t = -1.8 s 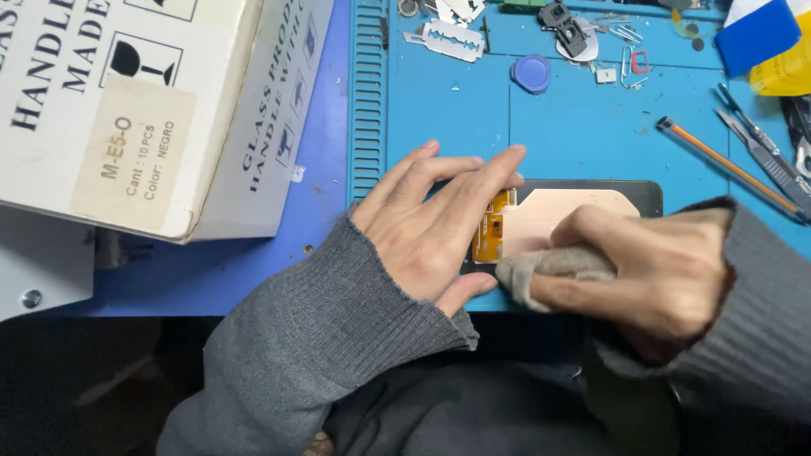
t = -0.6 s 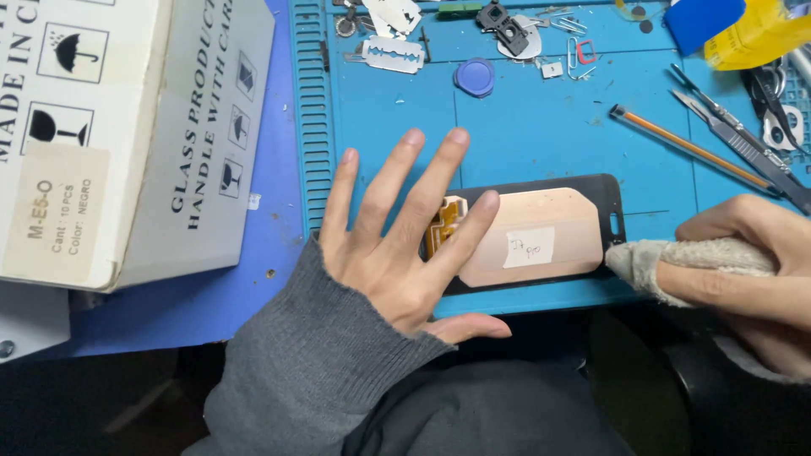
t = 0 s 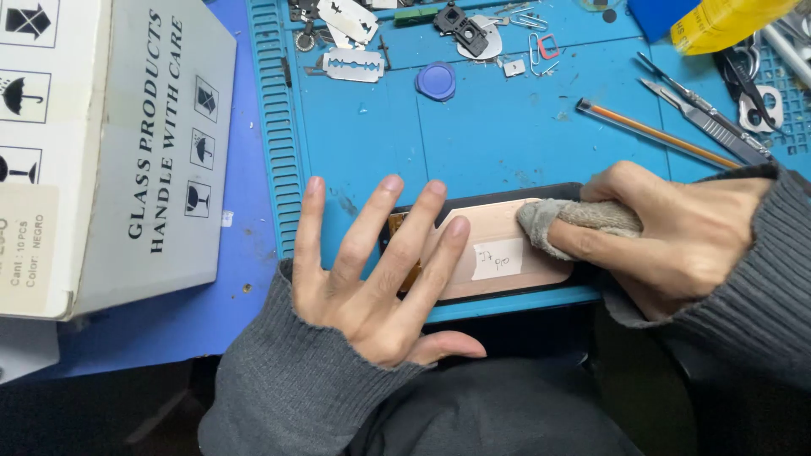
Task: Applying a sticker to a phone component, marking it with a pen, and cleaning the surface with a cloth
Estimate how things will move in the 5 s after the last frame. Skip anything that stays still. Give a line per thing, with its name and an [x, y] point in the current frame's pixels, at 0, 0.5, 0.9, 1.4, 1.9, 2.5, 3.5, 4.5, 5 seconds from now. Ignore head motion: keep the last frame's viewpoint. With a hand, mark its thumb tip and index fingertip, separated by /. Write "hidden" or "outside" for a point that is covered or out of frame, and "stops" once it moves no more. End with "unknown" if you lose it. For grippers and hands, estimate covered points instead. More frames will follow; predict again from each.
grey cleaning cloth: [568, 222] [537, 214] [498, 225] [457, 271] [453, 282] [457, 237] [448, 247] [453, 290] [472, 316]
left hand: [485, 365]/[467, 222] [446, 322]/[392, 181] [457, 301]/[368, 162] [475, 295]/[374, 162] [472, 304]/[369, 166] [436, 320]/[352, 162] [434, 318]/[359, 173] [436, 317]/[362, 171] [441, 319]/[366, 172]
right hand: [609, 256]/[549, 220] [582, 256]/[515, 213] [526, 252]/[490, 239] [458, 289]/[441, 274] [475, 290]/[438, 277] [474, 249]/[450, 238] [458, 251]/[461, 257] [472, 304]/[444, 285] [493, 327]/[449, 310]

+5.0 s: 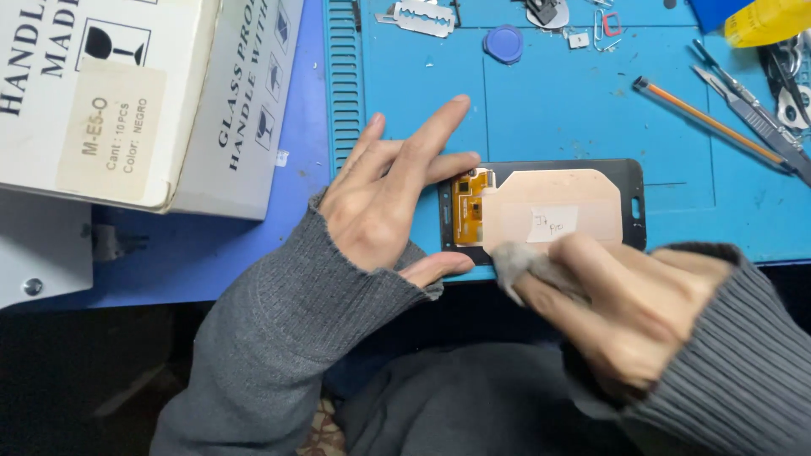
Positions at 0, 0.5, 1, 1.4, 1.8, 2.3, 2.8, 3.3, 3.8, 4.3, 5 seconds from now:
grey cleaning cloth: [532, 269] [538, 264] [558, 263] [553, 262] [556, 255] [556, 254] [589, 258] [660, 261] [635, 211] [643, 207] [646, 226]
left hand: [497, 272]/[455, 110] [491, 271]/[457, 110] [492, 271]/[455, 115] [495, 267]/[464, 112] [492, 263]/[462, 112] [489, 260]/[458, 113] [486, 261]/[458, 112] [490, 259]/[491, 151] [484, 259]/[479, 151] [482, 261]/[476, 147] [486, 262]/[473, 142]
right hand: [556, 278]/[506, 264] [572, 275]/[510, 264] [590, 282]/[540, 271] [573, 281]/[534, 273] [579, 273]/[544, 262] [562, 265]/[528, 260] [598, 283]/[576, 247] [711, 304]/[647, 256] [662, 260]/[622, 208] [662, 269]/[631, 213] [663, 275]/[613, 211]

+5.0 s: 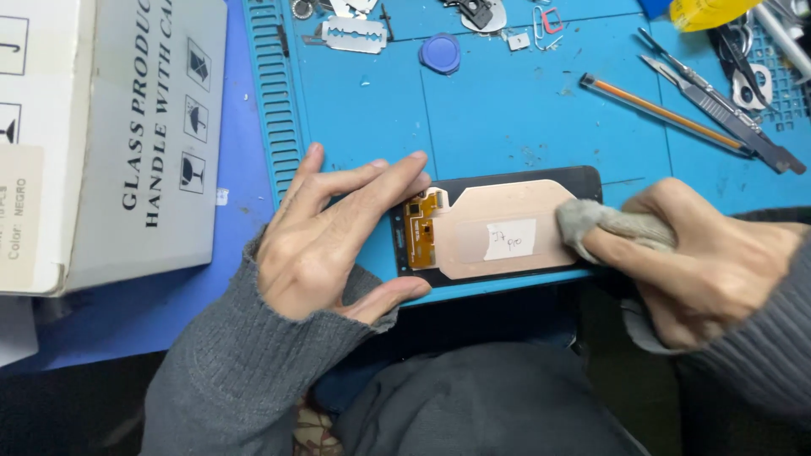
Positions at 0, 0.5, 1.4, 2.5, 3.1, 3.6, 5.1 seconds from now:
grey cleaning cloth: [608, 225] [546, 204] [553, 212] [604, 204] [533, 211] [579, 183] [492, 238]
left hand: [438, 285]/[406, 167] [432, 285]/[406, 172] [430, 288]/[408, 170] [438, 296]/[412, 175] [425, 293]/[402, 170] [438, 295]/[407, 170] [453, 295]/[409, 175]
right hand: [629, 274]/[573, 213] [574, 240]/[548, 220] [610, 245]/[555, 241] [581, 234]/[540, 211] [567, 250]/[507, 228] [558, 215]/[600, 230] [516, 263]/[480, 245]

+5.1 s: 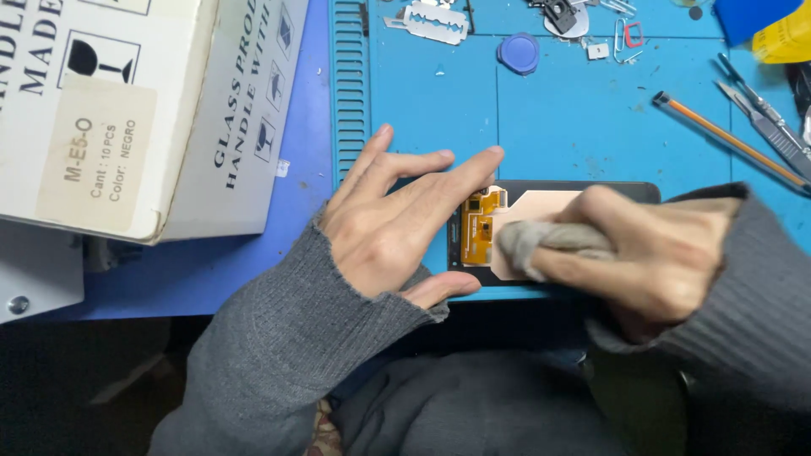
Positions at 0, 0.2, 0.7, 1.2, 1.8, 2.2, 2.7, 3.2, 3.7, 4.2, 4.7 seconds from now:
grey cleaning cloth: [547, 242] [543, 234] [538, 236] [534, 230] [538, 263] [543, 215] [539, 245] [529, 263] [541, 280] [549, 270] [556, 247]
left hand: [503, 294]/[486, 167] [502, 292]/[486, 162] [497, 293]/[486, 157] [497, 295]/[481, 148] [495, 299]/[478, 137] [491, 302]/[478, 139] [497, 298]/[479, 137] [505, 300]/[476, 137] [505, 300]/[477, 133] stops
right hand: [571, 271]/[533, 248] [566, 261]/[536, 241] [558, 281]/[536, 232] [568, 253]/[526, 242] [550, 275]/[527, 266] [554, 267]/[522, 234] [558, 276]/[528, 265] [545, 283]/[527, 257] [560, 281]/[528, 272] [564, 284]/[527, 259] [574, 276]/[539, 233]

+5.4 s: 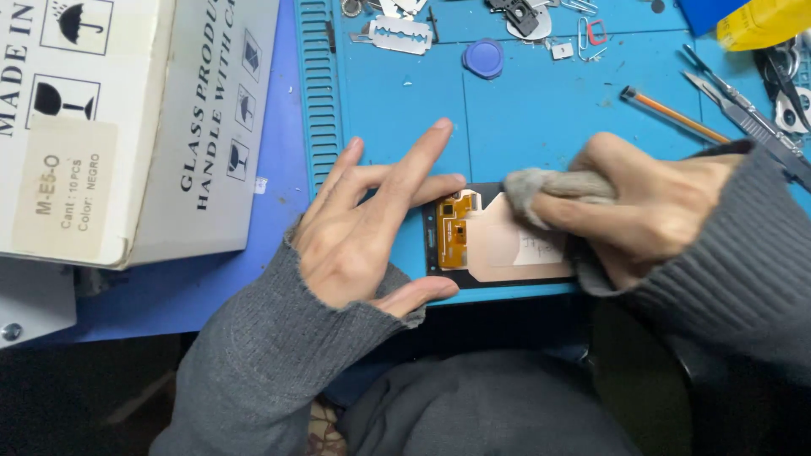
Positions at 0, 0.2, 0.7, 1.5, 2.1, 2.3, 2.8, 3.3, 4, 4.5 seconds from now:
grey cleaning cloth: [554, 190] [558, 217] [581, 228] [607, 231] [635, 230] [610, 230] [602, 274] [521, 291] [608, 281] [549, 284]
left hand: [471, 295]/[436, 139] [474, 295]/[435, 141] [471, 292]/[442, 138] [460, 284]/[458, 154] [463, 289]/[464, 181] [460, 285]/[466, 179] [460, 288]/[458, 178] stops
right hand: [567, 237]/[518, 205] [578, 238]/[540, 209] [633, 267]/[579, 232] [639, 280]/[588, 244] [656, 282]/[605, 239] [635, 289]/[588, 244] [640, 306]/[589, 269] [534, 313]/[510, 302] [648, 323]/[585, 303] [614, 315]/[546, 296]

